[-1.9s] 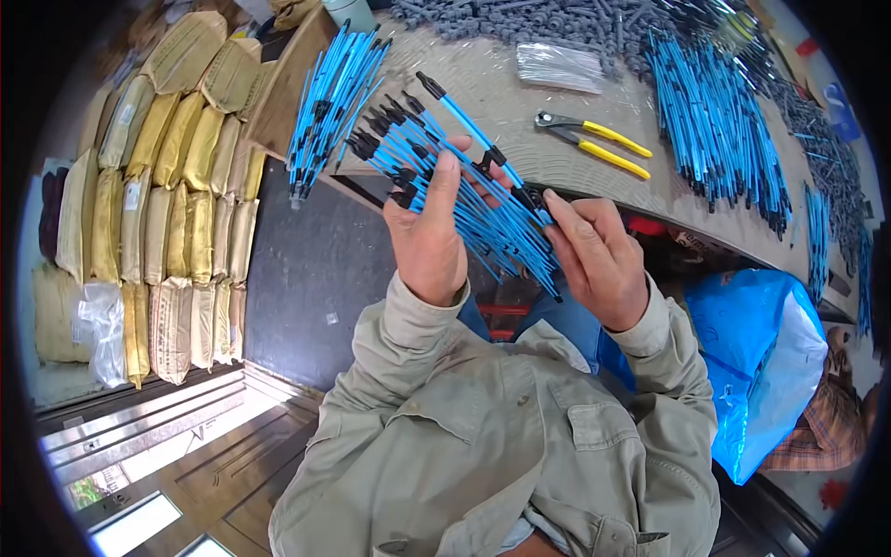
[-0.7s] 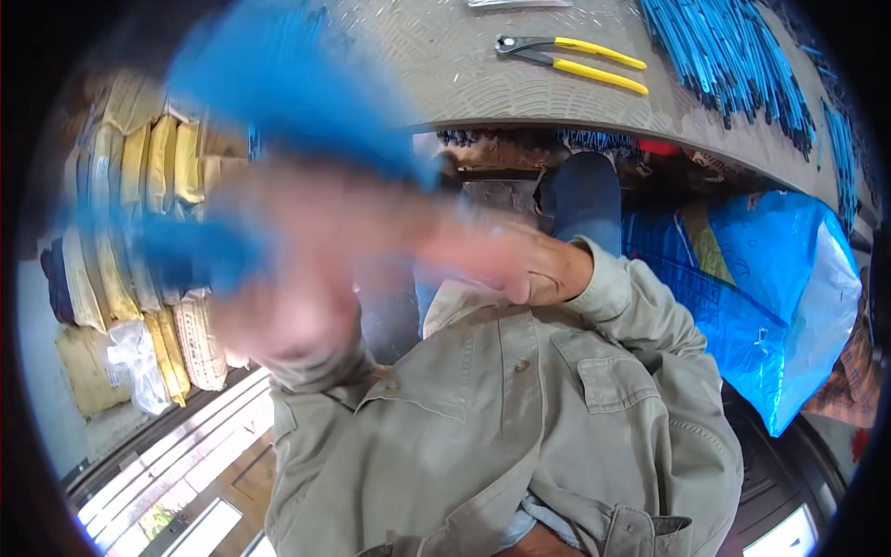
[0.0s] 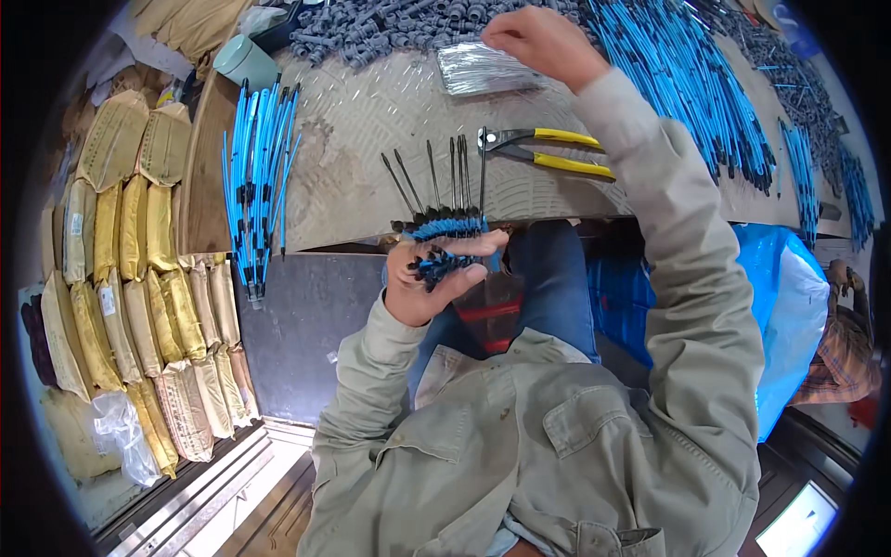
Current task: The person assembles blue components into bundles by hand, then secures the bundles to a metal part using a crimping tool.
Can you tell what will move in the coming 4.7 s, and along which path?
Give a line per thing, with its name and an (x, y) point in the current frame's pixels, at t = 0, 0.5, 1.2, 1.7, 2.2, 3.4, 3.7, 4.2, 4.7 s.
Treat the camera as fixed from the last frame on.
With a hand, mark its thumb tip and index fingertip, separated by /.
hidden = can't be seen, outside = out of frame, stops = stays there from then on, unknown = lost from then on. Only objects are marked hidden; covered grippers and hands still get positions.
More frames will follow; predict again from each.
bundle of blue ribs with black ends: (443, 237) (441, 222) (441, 220) (441, 215) stops
thin metal wire: hidden hidden (499, 186) (468, 188) (454, 194) (450, 187) hidden hidden hidden
left hand: (478, 277)/(490, 246) (462, 250)/(475, 217) (460, 242)/(477, 207) (454, 242)/(472, 207) (454, 242)/(472, 203) (455, 249)/(463, 213) (456, 241)/(466, 199) (452, 239)/(466, 198) (442, 239)/(463, 204)
right hand: (494, 39)/(489, 35) (510, 41)/(509, 41) (524, 185)/(511, 151) (510, 214)/(501, 189) (507, 207)/(479, 184) (506, 208)/(470, 176) (494, 194)/(454, 161) (511, 178)/(460, 154) (513, 203)/(450, 178)

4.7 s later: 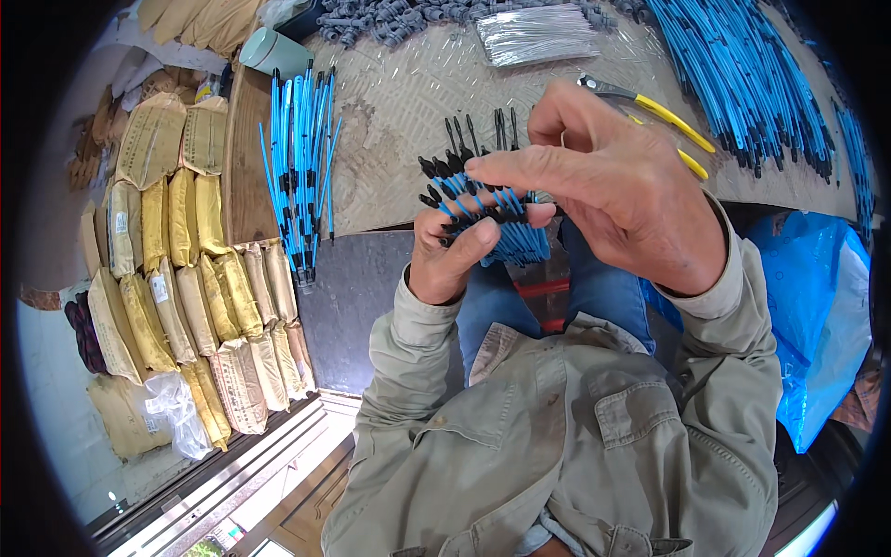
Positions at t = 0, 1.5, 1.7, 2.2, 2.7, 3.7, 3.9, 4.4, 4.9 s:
bundle of blue ribs with black ends: (482, 202) (494, 211) (496, 215) (494, 212) (500, 212) (497, 190) (489, 190) stops
thin metal wire: hidden (456, 192) (447, 188) hidden hidden (486, 177) (476, 171) (467, 170) (455, 172)
left hand: (489, 228)/(512, 188) (424, 199)/(496, 187) (434, 195)/(502, 189) (413, 200)/(502, 197) (464, 207)/(491, 232) (535, 224)/(536, 205) (529, 221)/(529, 204) (525, 219)/(524, 202) (525, 221)/(520, 203)
right hand: (565, 188)/(493, 165) (547, 188)/(482, 172) (536, 200)/(468, 175) (556, 197)/(473, 173) (543, 205)/(475, 174) (533, 22)/(532, 21) (533, 17)/(532, 14) (528, 19)/(529, 17) (553, 115)/(538, 99)

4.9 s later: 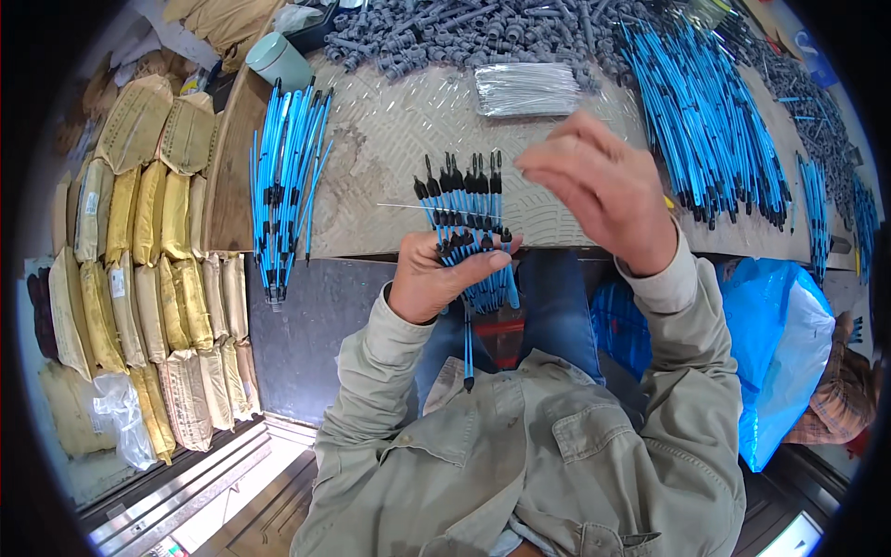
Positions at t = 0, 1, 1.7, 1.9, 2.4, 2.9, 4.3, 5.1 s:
bundle of blue ribs with black ends: (469, 230) (471, 232) (473, 236) (468, 232) (470, 234) (467, 233) (465, 246) (458, 249)
thin metal wire: (443, 210) (444, 212) (445, 218) (445, 216) (449, 229) (448, 225) (451, 249) (457, 246)
thin metal wire: (512, 167) (499, 172) (495, 174) (493, 177) (486, 185) (470, 184) (450, 199) (428, 198)
left hand: (501, 262)/(499, 246) (504, 263)/(501, 247) (503, 271)/(507, 251) (501, 267)/(504, 245) (500, 274)/(506, 253) (498, 273)/(505, 246) (490, 289)/(503, 261) (492, 291)/(505, 263)
right hand: (542, 171)/(533, 156) (544, 178)/(532, 166) (529, 179)/(512, 166) (514, 187)/(490, 177) (506, 196)/(494, 180) (484, 197)/(474, 177) (463, 215)/(450, 195) (440, 220)/(435, 195)

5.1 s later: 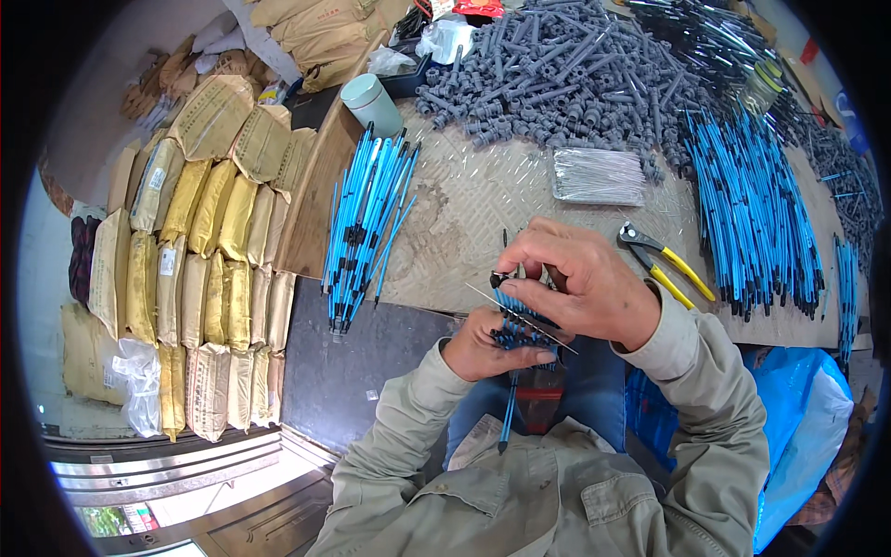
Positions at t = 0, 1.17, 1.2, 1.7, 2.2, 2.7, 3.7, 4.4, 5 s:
bundle of blue ribs with black ends: (521, 320) (532, 305) (533, 304) (535, 326) (531, 357) (531, 363) (531, 351) (530, 347) (532, 355)
thin metal wire: (521, 317) (524, 305) (524, 304) (541, 356) (531, 386) (531, 393) (519, 360) (521, 365) (527, 383)
thin metal wire: (507, 274) (522, 267) (521, 267) (540, 311) (519, 416) (519, 420) (522, 344) (526, 388) (530, 408)
left hand: (545, 362)/(560, 339) (552, 347)/(565, 328) (551, 347)/(564, 327) (550, 376)/(569, 355) (544, 388)/(561, 357) (539, 409)/(563, 370) (481, 384)/(508, 299) (514, 322)/(564, 297) (505, 332)/(564, 297)
right hand: (514, 295)/(513, 273) (601, 289)/(595, 263) (600, 290)/(593, 262) (547, 329)/(514, 291) (545, 341)/(523, 289) (544, 333)/(520, 286) (546, 285)/(529, 237) (609, 154)/(611, 150) (596, 256)/(589, 251)

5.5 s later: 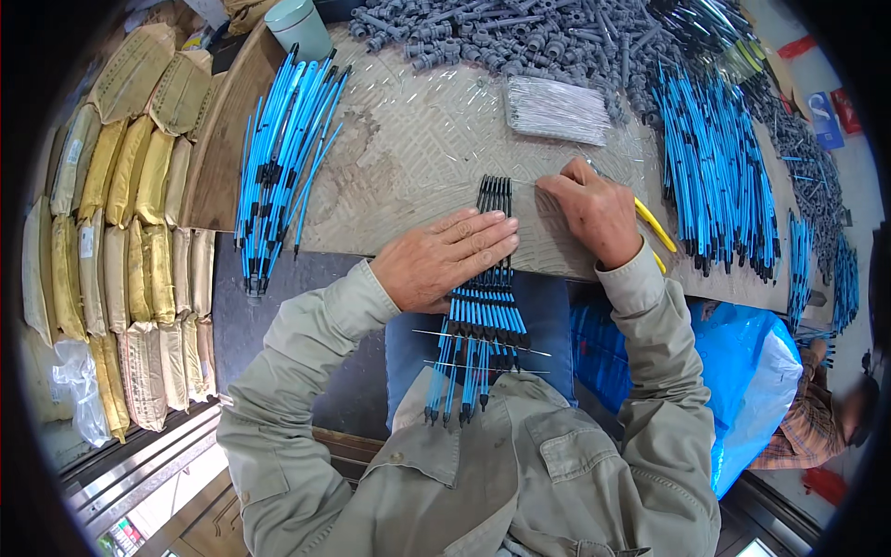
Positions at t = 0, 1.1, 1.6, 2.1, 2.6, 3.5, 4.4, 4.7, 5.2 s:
bundle of blue ribs with black ends: (483, 304) (492, 301) (491, 301) (487, 298) (483, 296) (501, 299) (553, 314) (572, 331) (559, 362)
thin metal wire: (482, 341) (510, 328) (505, 327) (490, 309) hidden hidden hidden hidden hidden
thin metal wire: (486, 368) (509, 355) (502, 352) (492, 329) hidden hidden hidden hidden hidden
thin metal wire: (521, 182) (506, 179) (496, 177) (496, 181) (490, 201) (476, 202) hidden hidden hidden
left hand: (444, 280)/(514, 238) (459, 291)/(517, 238) (458, 289)/(519, 241) (471, 299)/(522, 243) (500, 299)/(518, 216) (512, 296)/(516, 220) (552, 326)/(565, 261) (566, 365)/(569, 334) (545, 314)/(545, 295)
right hand: (559, 189)/(545, 185) (533, 181)/(530, 179) (517, 177)/(516, 172) (547, 183)/(555, 176) (497, 333)/(514, 323) (518, 272)/(522, 258) (540, 317)/(530, 275) (567, 336)/(552, 308) (545, 354)/(535, 325)

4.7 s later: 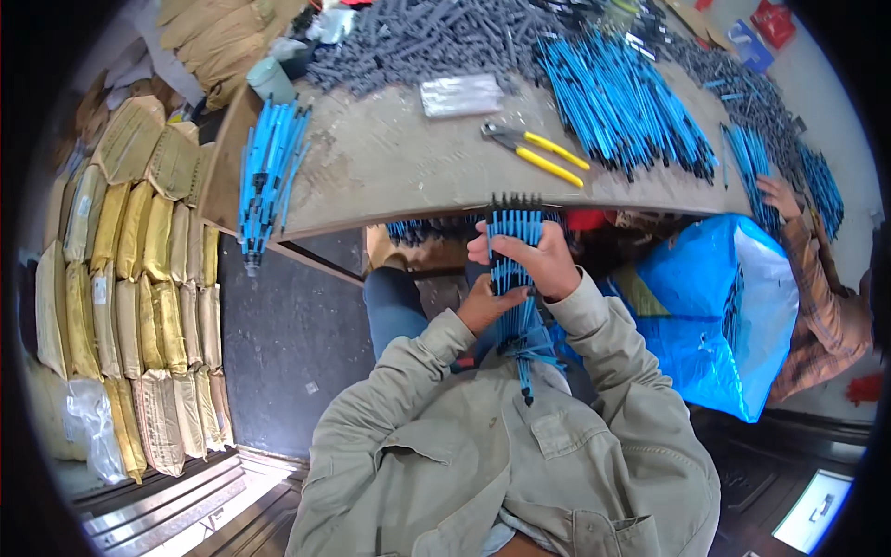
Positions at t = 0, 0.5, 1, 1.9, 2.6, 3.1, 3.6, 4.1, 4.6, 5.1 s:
bundle of blue ribs with black ends: (515, 258) (510, 286) (515, 272) (502, 277) (513, 285) (512, 287) (514, 286) (508, 290) (508, 287) (507, 295)
thin metal wire: hidden hidden (510, 226) (500, 234) (513, 242) (512, 247) (510, 247) (504, 255) (509, 258) (505, 262)
thin metal wire: hidden hidden (510, 237) (500, 245) (511, 255) (511, 256) (509, 256) (508, 263) hidden hidden
grey plastic slotted hub: hidden hidden hidden (443, 237) (470, 243) (476, 240) (475, 241) (470, 247) (470, 258) (466, 268)
left hand: (528, 300)/(527, 278) (477, 237)/(475, 224) (428, 173)/(425, 164) (428, 232)/(439, 218) (456, 250)/(456, 228) (472, 267)/(466, 227) (486, 266)/(468, 230) (476, 263)/(467, 237) (473, 272)/(467, 245) (465, 277)/(469, 253)
right hand: (495, 242)/(481, 230) (492, 278)/(481, 261) (498, 263)/(484, 255) (484, 278)/(471, 269) (492, 287)/(480, 272) (489, 288)/(480, 268) (493, 287)/(484, 266) (491, 292)/(483, 265) (488, 292)/(490, 260) (487, 299)/(489, 277)

